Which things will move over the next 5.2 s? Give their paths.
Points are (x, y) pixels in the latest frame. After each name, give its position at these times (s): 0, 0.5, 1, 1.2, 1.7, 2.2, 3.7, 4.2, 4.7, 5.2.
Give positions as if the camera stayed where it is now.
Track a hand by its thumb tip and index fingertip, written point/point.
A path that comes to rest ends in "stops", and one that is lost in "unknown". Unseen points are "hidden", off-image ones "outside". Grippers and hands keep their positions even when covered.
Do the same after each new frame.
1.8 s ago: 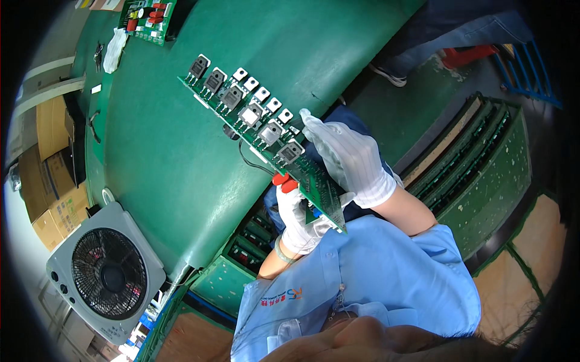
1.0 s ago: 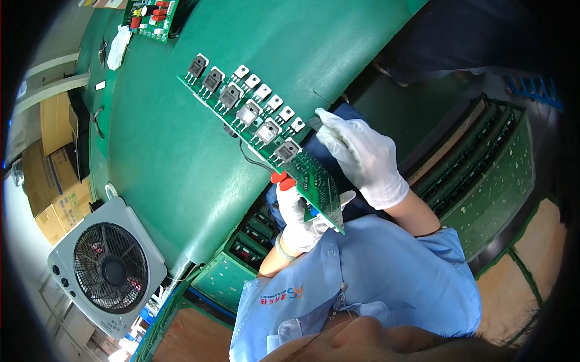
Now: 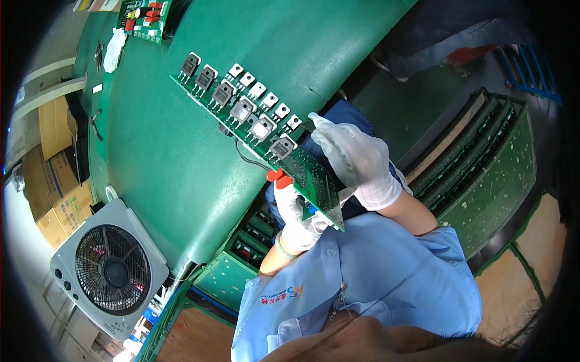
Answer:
left hand: (307, 197)/(308, 161) (296, 196)/(310, 157) (295, 186)/(311, 168) (286, 182)/(309, 166) (294, 180)/(312, 169) (320, 190)/(318, 167) (314, 201)/(311, 170) (328, 199)/(315, 167) (333, 221)/(315, 174) (343, 205)/(322, 175)

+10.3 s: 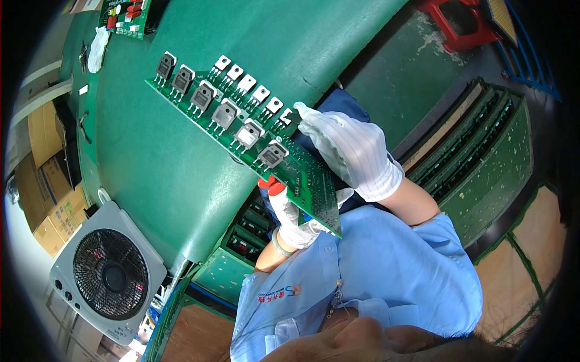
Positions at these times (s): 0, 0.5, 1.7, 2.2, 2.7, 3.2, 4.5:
green circuit board with transistors: (251, 142) (251, 142) (252, 143) (253, 142) (251, 138) (249, 143) (199, 147)
small metal blade: (295, 117) (294, 116) hidden (323, 146) (350, 129) (362, 114) (283, 154)
left hand: (336, 195)/(313, 169) (336, 195)/(313, 171) (331, 192)/(308, 174) (328, 193)/(304, 179) (322, 194)/(301, 182) (314, 200)/(305, 179) (197, 207)/(203, 186)
right hand: (318, 131)/(312, 114) (318, 132)/(308, 110) (313, 129)/(310, 118) (339, 142)/(335, 141) (350, 138)/(348, 125) (348, 121)/(347, 100) (292, 156)/(283, 134)

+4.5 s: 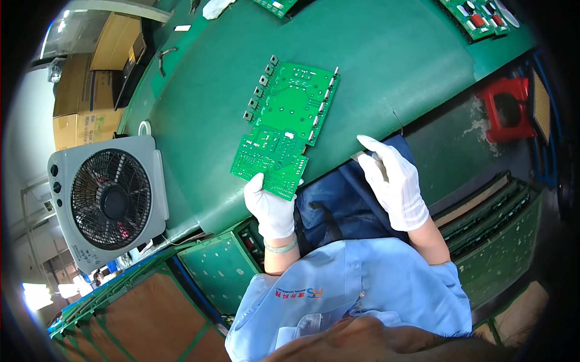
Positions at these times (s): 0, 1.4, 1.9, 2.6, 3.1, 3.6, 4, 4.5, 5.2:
green circuit board with transistors: (285, 125) (197, 134) (194, 133) (246, 77) (248, 82) (250, 86) (241, 87) (244, 84) (249, 79)
small metal blade: (361, 156) hidden hidden (341, 14) (331, 27) (335, 27) (336, 27) (337, 20) (338, 13)
left hand: (255, 173)/(270, 158) (188, 195)/(191, 173) (182, 199)/(185, 169) (202, 119)/(215, 99) (206, 117)/(217, 102) (206, 125)/(208, 105) (198, 124)/(196, 95) (203, 119)/(205, 93) (189, 118)/(209, 96)
right hand: (366, 161)/(368, 141) (268, 202)/(257, 183) (431, 114)/(425, 109) (308, 26)/(306, 22) (305, 44)/(300, 42) (309, 46)/(302, 43) (311, 48)/(303, 45) (314, 38)/(306, 36) (313, 30)/(307, 27)

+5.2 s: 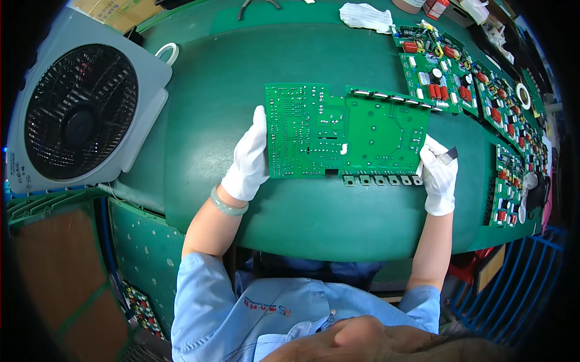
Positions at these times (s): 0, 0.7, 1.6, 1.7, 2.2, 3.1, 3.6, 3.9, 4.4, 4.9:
green circuit board with transistors: (347, 135) (350, 135) (352, 137) (351, 138) (350, 138) (350, 151) (356, 157) stops
small metal blade: (449, 156) (449, 155) (448, 153) (448, 152) (447, 151) (439, 152) (385, 148) (337, 146) (326, 145) (325, 147)
left hand: (257, 115)/(296, 109) (264, 120)/(295, 110) (270, 129)/(295, 111) (272, 130)/(298, 110) (270, 123)/(302, 111) (272, 118)/(310, 118) (304, 118)/(332, 127) (299, 121)/(317, 124) (295, 124)/(315, 127) unknown
right hand: (423, 146)/(416, 131) (425, 144)/(418, 131) (425, 146)/(417, 133) (425, 145)/(417, 132) (423, 149)/(415, 136) (417, 152)/(412, 154) (378, 149)/(383, 123) (340, 157)/(342, 140) (341, 156)/(338, 137) (342, 157)/(336, 138)

